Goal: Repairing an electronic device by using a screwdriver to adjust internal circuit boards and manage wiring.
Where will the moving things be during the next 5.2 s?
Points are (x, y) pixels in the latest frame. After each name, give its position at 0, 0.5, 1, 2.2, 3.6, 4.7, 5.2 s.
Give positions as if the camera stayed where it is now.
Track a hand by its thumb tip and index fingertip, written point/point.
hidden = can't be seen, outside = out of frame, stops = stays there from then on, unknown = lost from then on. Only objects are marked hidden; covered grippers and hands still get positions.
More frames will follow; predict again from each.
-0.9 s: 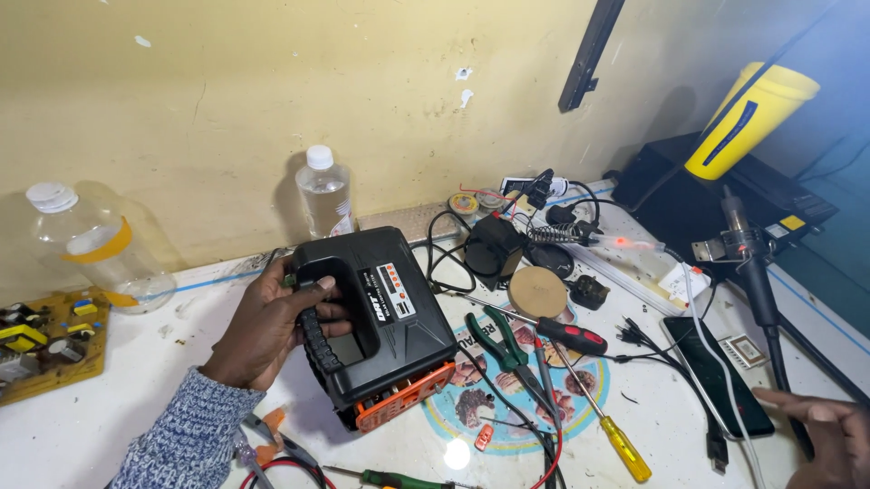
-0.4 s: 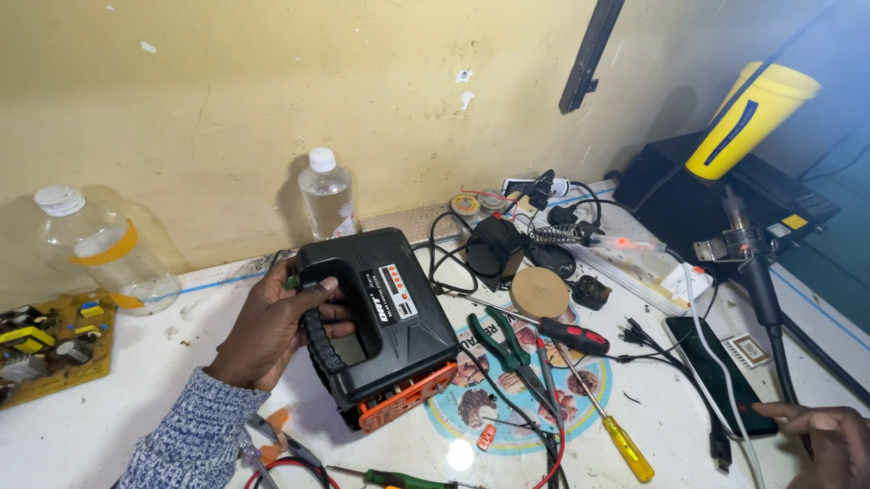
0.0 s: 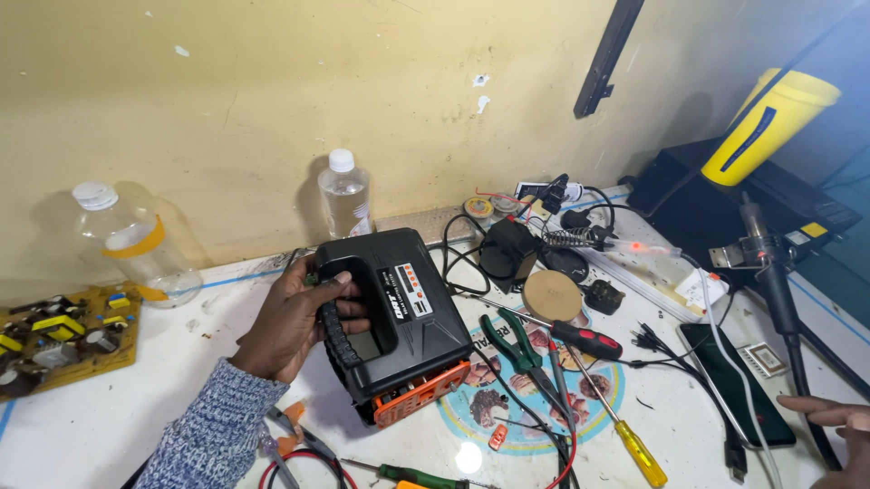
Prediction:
black and orange portable power unit with handle: (391, 318) (394, 317) (389, 317) (388, 326) (392, 340) (400, 330) (397, 331)
left hand: (350, 276)/(342, 261) (344, 278)/(340, 262) (344, 280)/(333, 243) (340, 287)/(338, 279) (343, 283)/(319, 308) (353, 303)/(347, 280) (351, 300)/(346, 273)
right hand: outside/(830, 405) (566, 314)/(537, 320) (452, 365)/(460, 300) (467, 362)/(459, 314) (444, 398)/(448, 319) (402, 423)/(484, 307) (403, 428)/(479, 308)

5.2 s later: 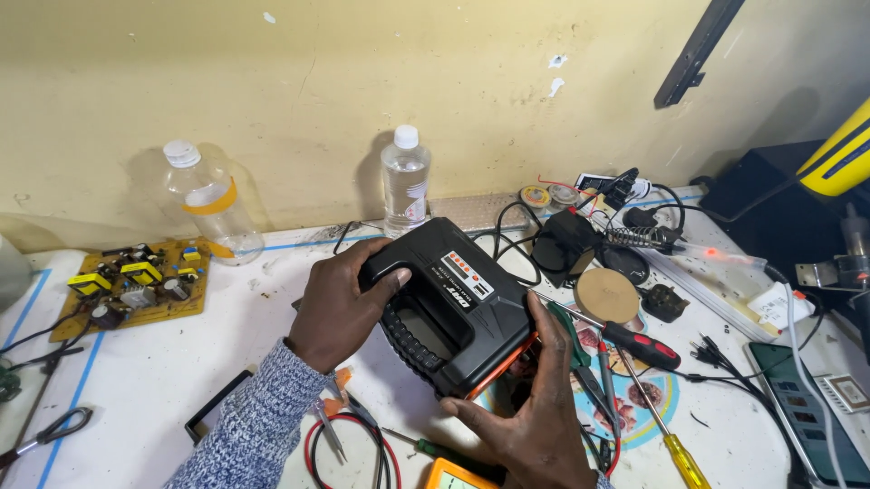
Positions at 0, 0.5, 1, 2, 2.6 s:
right hand: (447, 402)/(533, 294) (448, 404)/(534, 293) (471, 394)/(549, 294) (475, 397)/(540, 299) (477, 398)/(528, 305)

